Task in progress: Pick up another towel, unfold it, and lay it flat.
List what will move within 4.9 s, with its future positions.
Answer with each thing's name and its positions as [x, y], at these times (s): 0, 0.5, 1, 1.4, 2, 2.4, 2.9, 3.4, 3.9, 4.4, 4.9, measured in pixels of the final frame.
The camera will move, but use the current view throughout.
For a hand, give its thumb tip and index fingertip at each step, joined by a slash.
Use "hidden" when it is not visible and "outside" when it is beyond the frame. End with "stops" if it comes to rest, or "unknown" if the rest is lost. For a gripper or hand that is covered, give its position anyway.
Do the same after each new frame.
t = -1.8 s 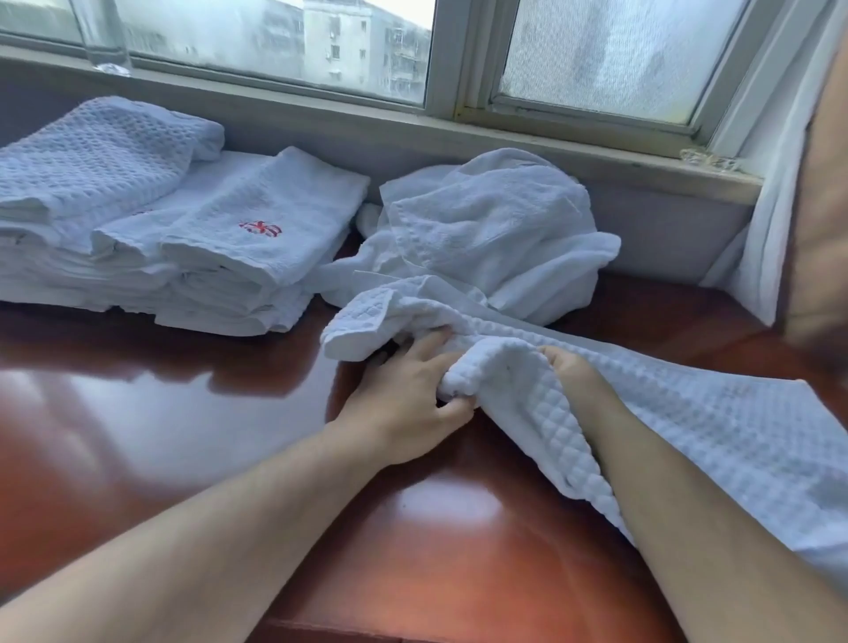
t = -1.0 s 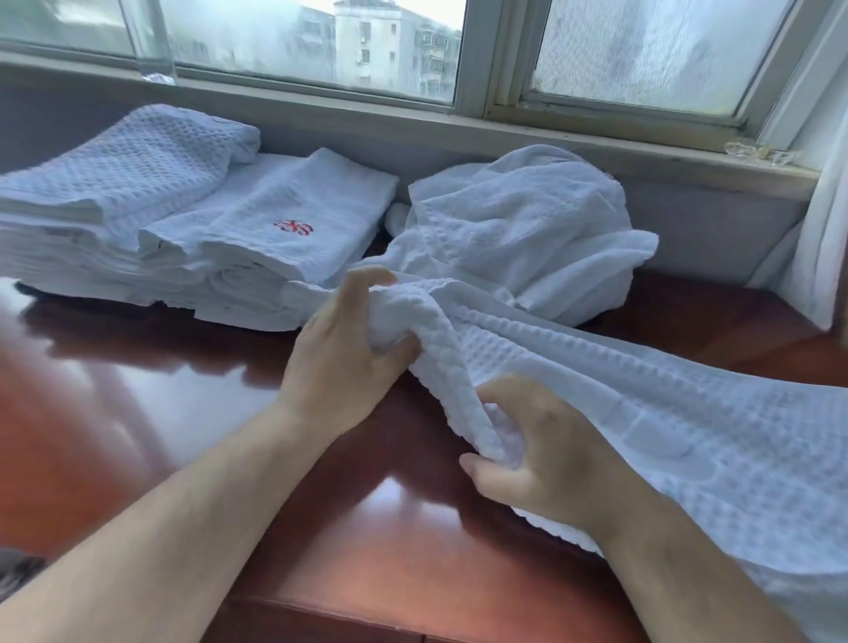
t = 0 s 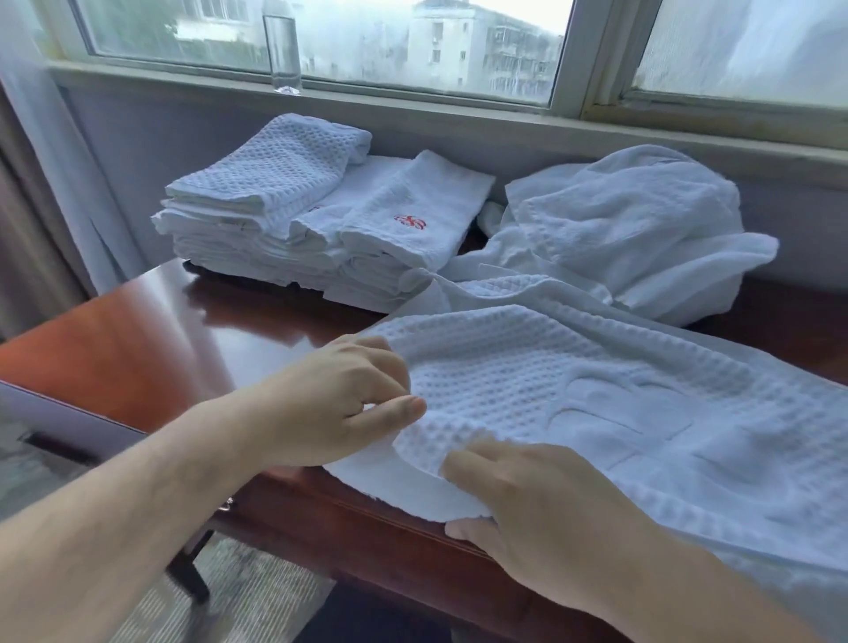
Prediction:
white waffle-textured towel: [643, 431] [626, 483] [627, 506] [589, 505] [642, 508] [664, 514] [686, 514] [720, 500] [668, 470] [674, 474] [662, 446]
left hand: [429, 397]/[393, 431] [457, 369]/[470, 368] [493, 466]/[483, 403] [469, 385]/[458, 344] [551, 374]/[541, 343] [797, 456]/[749, 395] outside/[807, 379] [661, 398]/[659, 369] [533, 355]/[525, 318] [494, 295]/[491, 288] [485, 281]/[479, 287]
right hand: [429, 526]/[447, 483] [523, 396]/[521, 397] [537, 418]/[544, 387] [530, 399]/[544, 353] [673, 404]/[711, 384] outside outside [751, 381]/[757, 362] [607, 340]/[614, 319] [609, 325]/[624, 320] [597, 303]/[615, 307]

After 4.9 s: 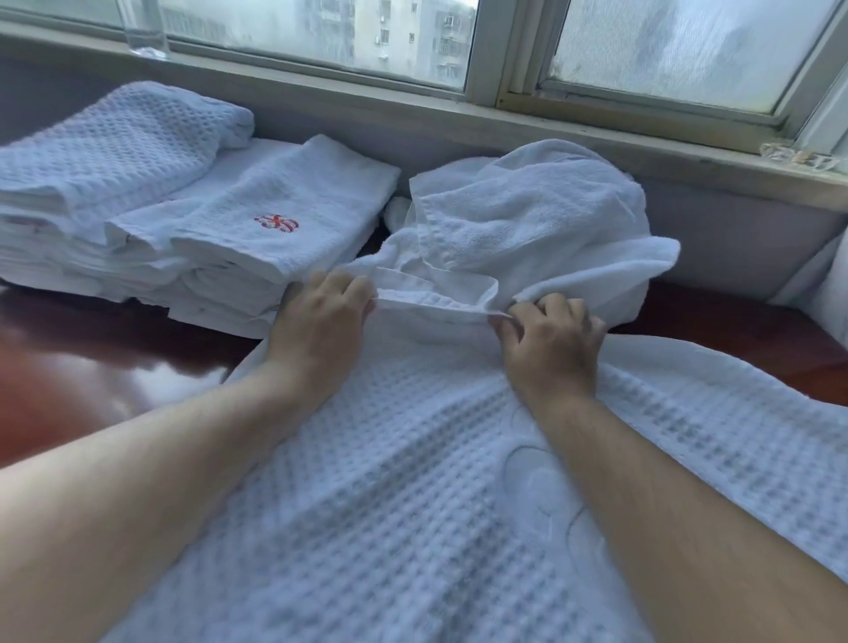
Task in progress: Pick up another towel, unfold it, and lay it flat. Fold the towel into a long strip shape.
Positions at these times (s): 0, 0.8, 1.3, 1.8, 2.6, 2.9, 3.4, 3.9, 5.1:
white waffle-textured towel: [556, 484] [522, 617] [534, 577] [518, 585] [527, 553] [517, 557] [521, 597] [509, 546] [502, 527]
left hand: [364, 296]/[360, 303] [204, 504]/[231, 478] [222, 439]/[238, 432] [187, 469]/[244, 459] [435, 420]/[462, 384] [466, 490]/[493, 419] [580, 511]/[593, 455] [652, 517]/[629, 432] [639, 485]/[618, 404]
right hand: [496, 318]/[516, 321] [448, 496]/[476, 507] [464, 416]/[492, 432] [513, 491]/[497, 479] [509, 514]/[527, 486] [610, 520]/[614, 503] [687, 641]/[702, 642] [781, 447]/[820, 439] outside

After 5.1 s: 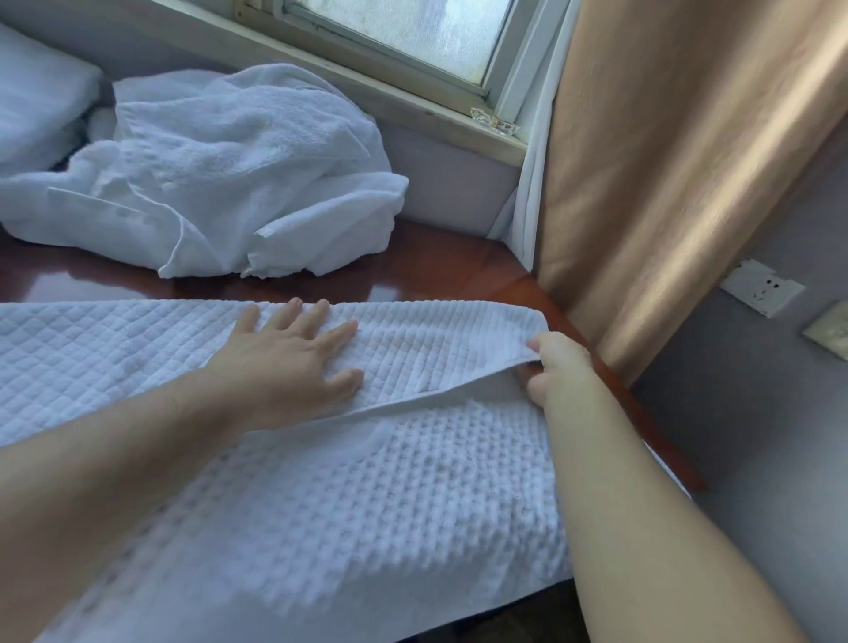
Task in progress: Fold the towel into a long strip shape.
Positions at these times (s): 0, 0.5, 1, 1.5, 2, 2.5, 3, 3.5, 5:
white waffle-textured towel: [278, 451] [283, 453] [277, 456] [280, 462] [190, 480] [200, 513] [230, 506] [220, 442] [257, 384]
left hand: [360, 367]/[356, 312] [352, 378]/[353, 314] [352, 415]/[371, 340] outside/[20, 367] outside outside outside outside [45, 373]/[66, 302]
right hand: [535, 347]/[539, 342] [419, 317]/[441, 302] [493, 333]/[517, 326] [125, 449]/[186, 371] outside outside outside outside/[14, 493] [349, 357]/[390, 377]

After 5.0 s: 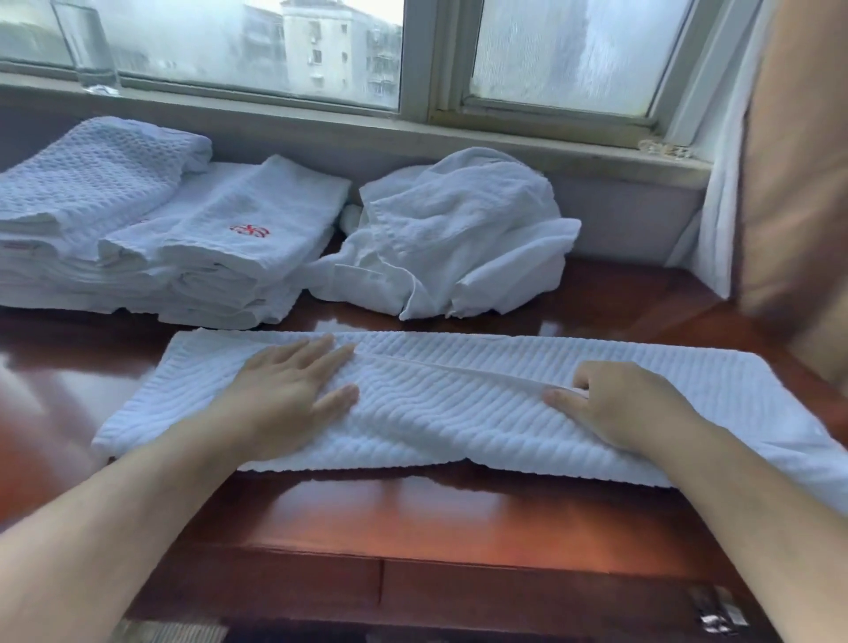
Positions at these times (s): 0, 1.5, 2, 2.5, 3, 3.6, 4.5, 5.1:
white waffle-textured towel: [464, 404] [477, 410] [460, 417] [441, 406] [434, 397] [410, 393] [411, 400] [425, 402]
left hand: [352, 385]/[351, 339] [620, 328]/[568, 330] [540, 348]/[504, 352] [420, 347]/[391, 356] [392, 320]/[362, 337] [330, 366]/[330, 329] [148, 367]/[90, 379] [163, 299]/[167, 319]
right hand: [544, 385]/[583, 405] [768, 360]/[765, 364] [721, 342]/[713, 323] [441, 357]/[450, 353] [460, 312]/[486, 334] [395, 368]/[412, 332] [225, 403]/[250, 355] [97, 483]/[181, 379]

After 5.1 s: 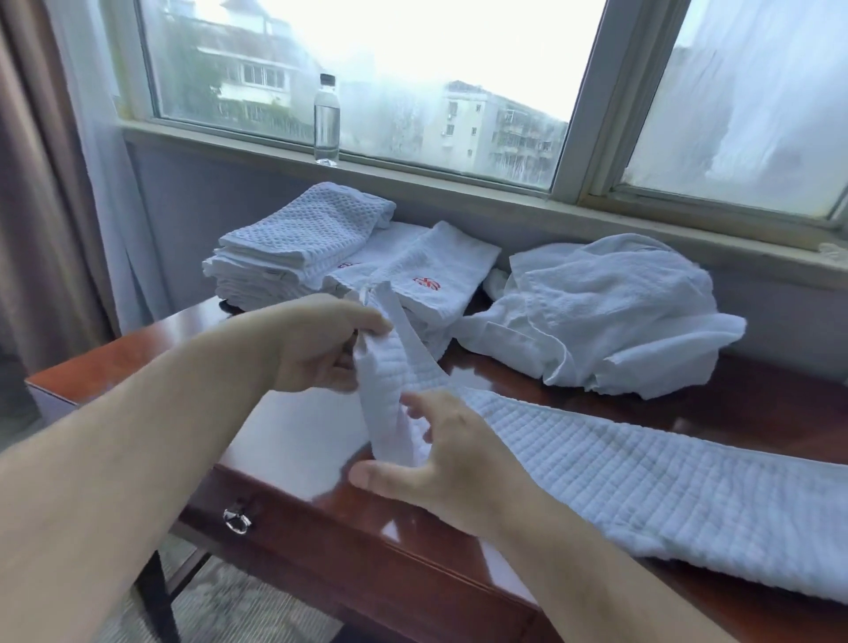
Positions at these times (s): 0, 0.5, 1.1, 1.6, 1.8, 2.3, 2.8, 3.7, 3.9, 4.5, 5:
white waffle-textured towel: [590, 471] [680, 474] [707, 507] [728, 499] [733, 512] [766, 524] [762, 529] [609, 458] [614, 458] [609, 455] [532, 442]
left hand: [390, 333]/[389, 349] [612, 363]/[584, 354] [724, 436]/[677, 441] [783, 444]/[713, 439] [823, 441]/[760, 435] outside/[810, 428] outside/[844, 472] [596, 417]/[604, 391] [604, 420]/[593, 387] [536, 411]/[550, 393] [435, 418]/[448, 412]
right hand: [355, 466]/[390, 398] [734, 478]/[714, 458] [814, 477]/[788, 491] outside outside outside outside [723, 443]/[741, 403] [644, 418]/[643, 396] [658, 423]/[660, 415] [404, 558]/[423, 461]

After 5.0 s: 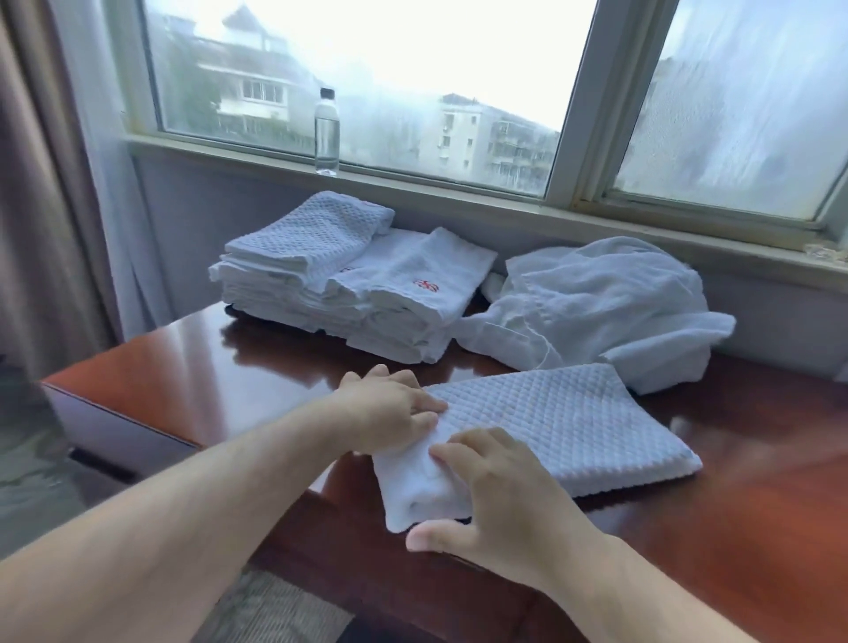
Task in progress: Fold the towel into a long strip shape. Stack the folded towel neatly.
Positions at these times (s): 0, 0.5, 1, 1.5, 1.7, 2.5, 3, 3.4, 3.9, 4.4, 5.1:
white waffle-textured towel: [530, 431] [485, 450] [414, 349] [347, 301] [367, 321] [396, 298] [392, 255] [382, 262] [373, 240] [383, 273] [381, 276]
left hand: [437, 411]/[450, 406] [399, 420]/[400, 442] [169, 201]/[343, 276] [340, 95]/[345, 107] [356, 201]/[362, 225] [362, 290]/[369, 268] [378, 239]/[360, 220] [364, 246]/[344, 229] [360, 211]/[351, 214] [357, 238]/[354, 218] [369, 250]/[356, 231]
right hand: [410, 537]/[426, 451] [424, 520]/[403, 485] [461, 259]/[454, 241] [412, 171]/[422, 171] [419, 245]/[429, 235] [435, 253]/[439, 242] [425, 233]/[426, 242] [417, 221]/[423, 229] [413, 221]/[425, 216] [431, 225]/[441, 239] [398, 225]/[406, 221]

